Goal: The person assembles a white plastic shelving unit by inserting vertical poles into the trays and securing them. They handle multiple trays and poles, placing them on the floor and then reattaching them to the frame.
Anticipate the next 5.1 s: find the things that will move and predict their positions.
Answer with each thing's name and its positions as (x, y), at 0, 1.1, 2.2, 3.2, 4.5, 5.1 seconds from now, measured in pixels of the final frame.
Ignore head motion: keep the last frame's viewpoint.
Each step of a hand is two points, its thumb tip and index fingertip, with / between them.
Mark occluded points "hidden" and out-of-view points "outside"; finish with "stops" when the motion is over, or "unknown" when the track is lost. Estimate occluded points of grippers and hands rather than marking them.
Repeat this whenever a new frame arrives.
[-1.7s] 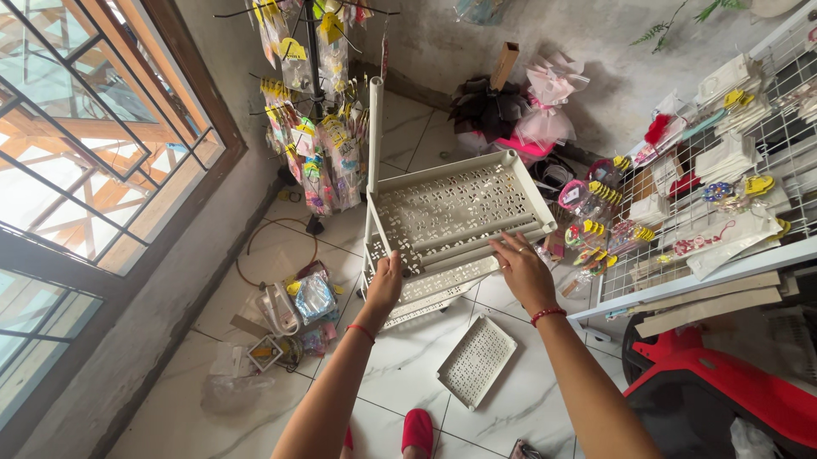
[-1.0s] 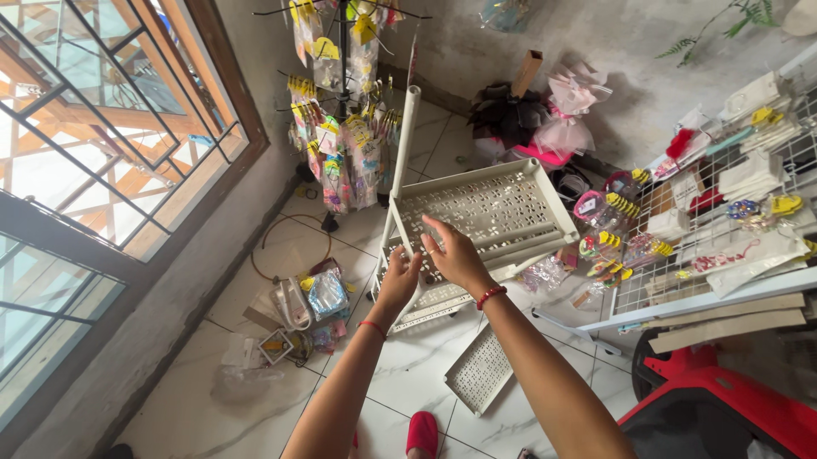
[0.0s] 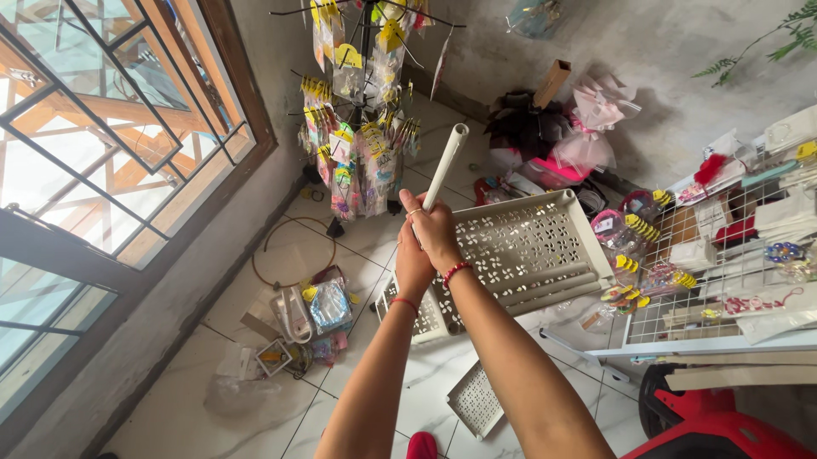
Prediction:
white plastic shelving unit: (507, 261) (507, 260) (509, 272) (509, 279) (508, 276) (512, 281)
left hand: (439, 233)/(411, 214) (434, 233)/(421, 227) (432, 232)/(419, 220) (425, 234)/(419, 232) stops
right hand: (405, 195)/(413, 213) (409, 193)/(420, 217) (414, 186)/(417, 216) (406, 198)/(422, 220) (414, 184)/(416, 214) (407, 206)/(428, 224)

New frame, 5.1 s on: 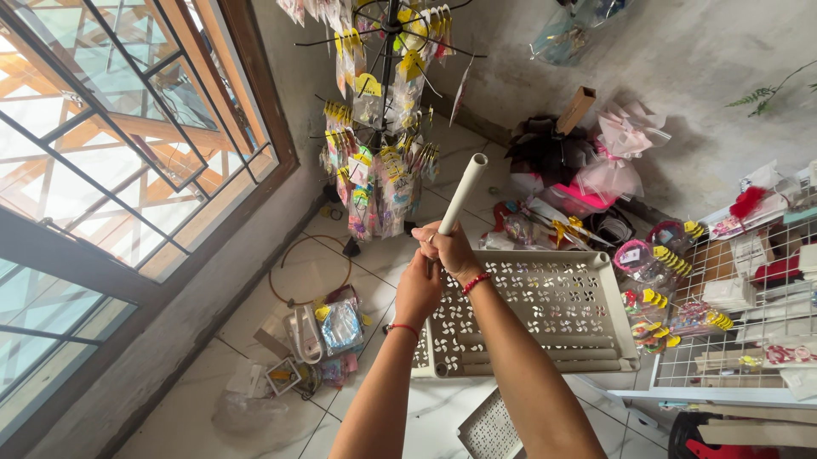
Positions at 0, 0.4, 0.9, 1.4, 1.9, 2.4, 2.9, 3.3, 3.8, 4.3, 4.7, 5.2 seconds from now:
white plastic pole: (458, 204) (457, 201) (461, 204) (460, 199) (458, 196) (455, 197) (460, 198) (455, 188) (452, 196) (453, 199) (456, 198) (491, 170)
left hand: (438, 262)/(431, 258) (437, 261)/(430, 250) (447, 261)/(434, 249) (441, 260)/(431, 254) (438, 257)/(431, 252) (443, 256)/(431, 243) (436, 258)/(428, 253) (435, 254)/(428, 251) (433, 257)/(424, 234) (445, 258)/(432, 242) stops
right hand: (418, 231)/(439, 250) (423, 220)/(423, 232) (427, 213)/(429, 240) (423, 219)/(430, 242) (420, 231)/(441, 244) (425, 210)/(426, 236) (421, 216)/(429, 238) (417, 224)/(438, 237) (420, 215)/(425, 235) (414, 224)/(432, 206) (413, 220)/(423, 228) (428, 201)/(442, 224)

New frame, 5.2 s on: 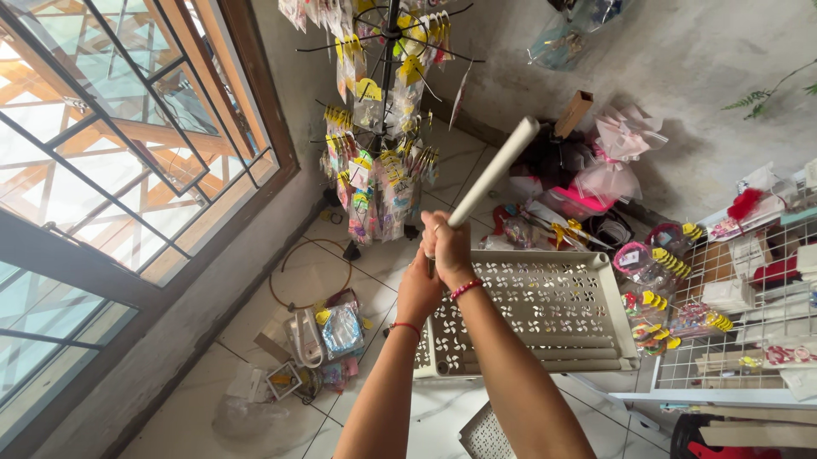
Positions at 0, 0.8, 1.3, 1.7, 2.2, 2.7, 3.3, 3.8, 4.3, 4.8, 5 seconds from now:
white plastic shelving unit: (526, 312) (516, 318) (501, 310) (494, 312) (490, 317) (484, 312) (482, 307) (484, 304) (481, 311) stops
white plastic pole: (488, 181) (471, 205) (494, 233) (494, 267) (495, 312) (501, 321) (492, 322) (491, 321) (494, 321) stops
bunch of white plastic poles: (564, 353) (564, 353) (564, 353) (564, 353) (564, 353) (564, 353) (564, 353) (564, 353) (493, 347) stops
left hand: (439, 265)/(430, 250) (431, 272)/(418, 260) (432, 324)/(419, 304) (435, 356)/(417, 332) (430, 372)/(420, 361) (426, 364)/(418, 355) (417, 346)/(415, 343) (418, 334)/(409, 324) (475, 369)/(467, 344) (485, 365)/(468, 338) (488, 365)/(472, 336)
right hand: (425, 213)/(440, 235) (436, 246)/(455, 268) (469, 272)/(488, 296) (499, 298)/(516, 317) (530, 333)/(535, 322) (535, 337)/(541, 321) (527, 345)/(536, 326) (522, 342)/(535, 328) (517, 348)/(536, 326) (515, 353)/(540, 331) (519, 352)/(542, 332)

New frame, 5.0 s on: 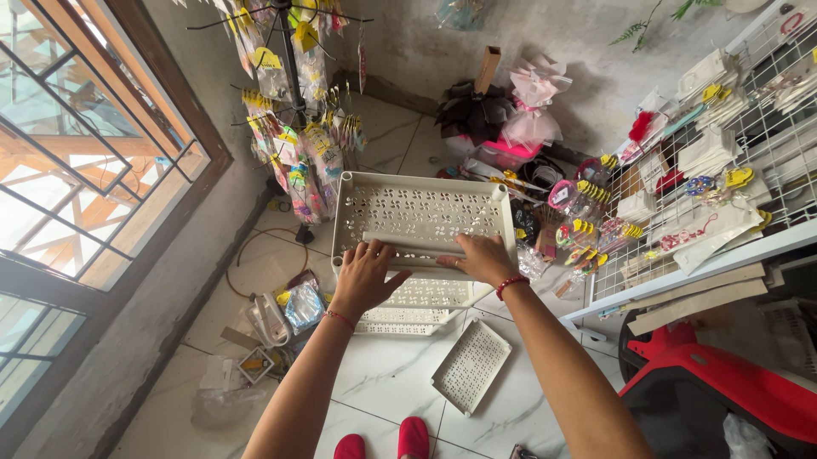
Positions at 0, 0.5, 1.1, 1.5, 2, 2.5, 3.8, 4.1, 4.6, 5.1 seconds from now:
white plastic pole: (419, 242) (419, 231) (422, 228) (432, 220) (442, 212) (464, 235) (533, 397) (539, 407) (530, 403) (508, 393)
bunch of white plastic poles: (416, 261) (418, 265) (418, 263) (419, 262) (411, 261) (411, 270) (503, 388) (514, 394) (513, 391) (493, 384)
left hand: (408, 274)/(391, 254) (419, 285)/(393, 249) (421, 285)/(399, 258) (425, 280)/(398, 260) (405, 278)/(374, 272) (404, 295)/(376, 305) (472, 405)/(474, 410) (482, 412)/(482, 417) (479, 405)/(479, 415) (466, 393)/(465, 399)
right hand: (438, 263)/(459, 245) (436, 253)/(458, 244) (438, 249)/(458, 243) (446, 246)/(467, 239) (454, 249)/(472, 255) (455, 275)/(453, 287) (484, 417)/(485, 407) (494, 425)/(498, 412) (490, 416)/(496, 404) (475, 399)/(479, 392)

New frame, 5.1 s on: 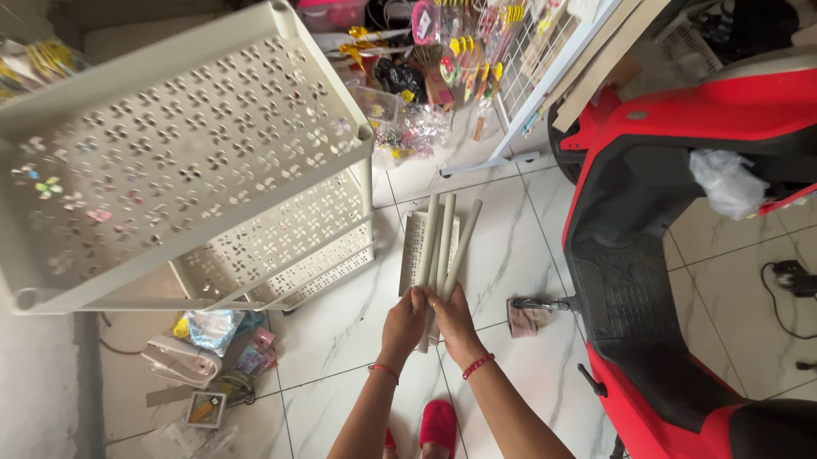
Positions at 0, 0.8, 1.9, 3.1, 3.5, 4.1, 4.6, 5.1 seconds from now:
white plastic pole: (458, 258) (447, 251) (442, 253) (438, 253) stops
bunch of white plastic poles: (435, 260) (429, 252) (427, 252) (425, 252) (425, 247) stops
left hand: (417, 289)/(423, 294) (414, 284)/(412, 288) (414, 287)/(410, 278) (418, 283)/(414, 271) (416, 276)/(412, 264) (416, 278)/(413, 264) (418, 281)/(413, 267) (422, 274)/(416, 259)
right hand: (427, 289)/(430, 278) (422, 277)/(425, 268) (420, 272)/(423, 269) (421, 269)/(425, 266) (420, 262)/(427, 260) (429, 265)/(437, 260) (433, 265)/(442, 258) (432, 261)/(440, 252)

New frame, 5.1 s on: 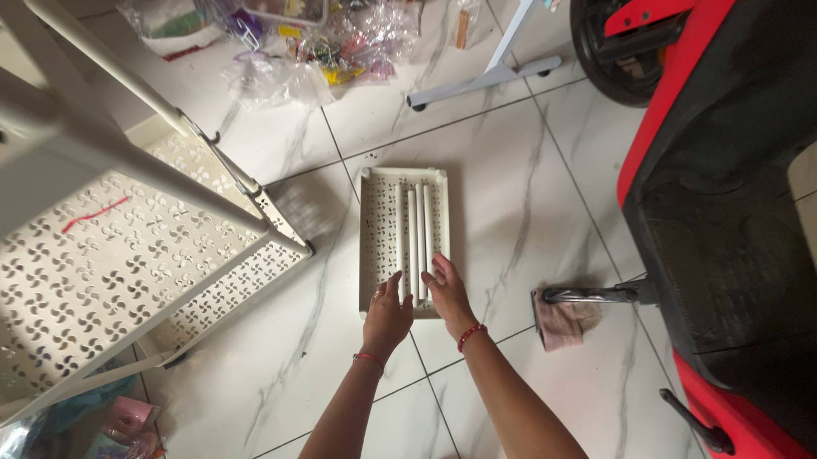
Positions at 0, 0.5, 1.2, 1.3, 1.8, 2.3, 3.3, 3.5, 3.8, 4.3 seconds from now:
left hand: (410, 297)/(399, 272) (413, 299)/(395, 264) (415, 321)/(394, 272) (415, 323)/(392, 268) (406, 325)/(370, 248) (402, 366)/(334, 226) unknown
right hand: (424, 273)/(435, 255) (426, 271)/(439, 251) (413, 289)/(426, 254) (419, 298)/(424, 251) (410, 279)/(420, 220) (413, 261)/(434, 175) unknown

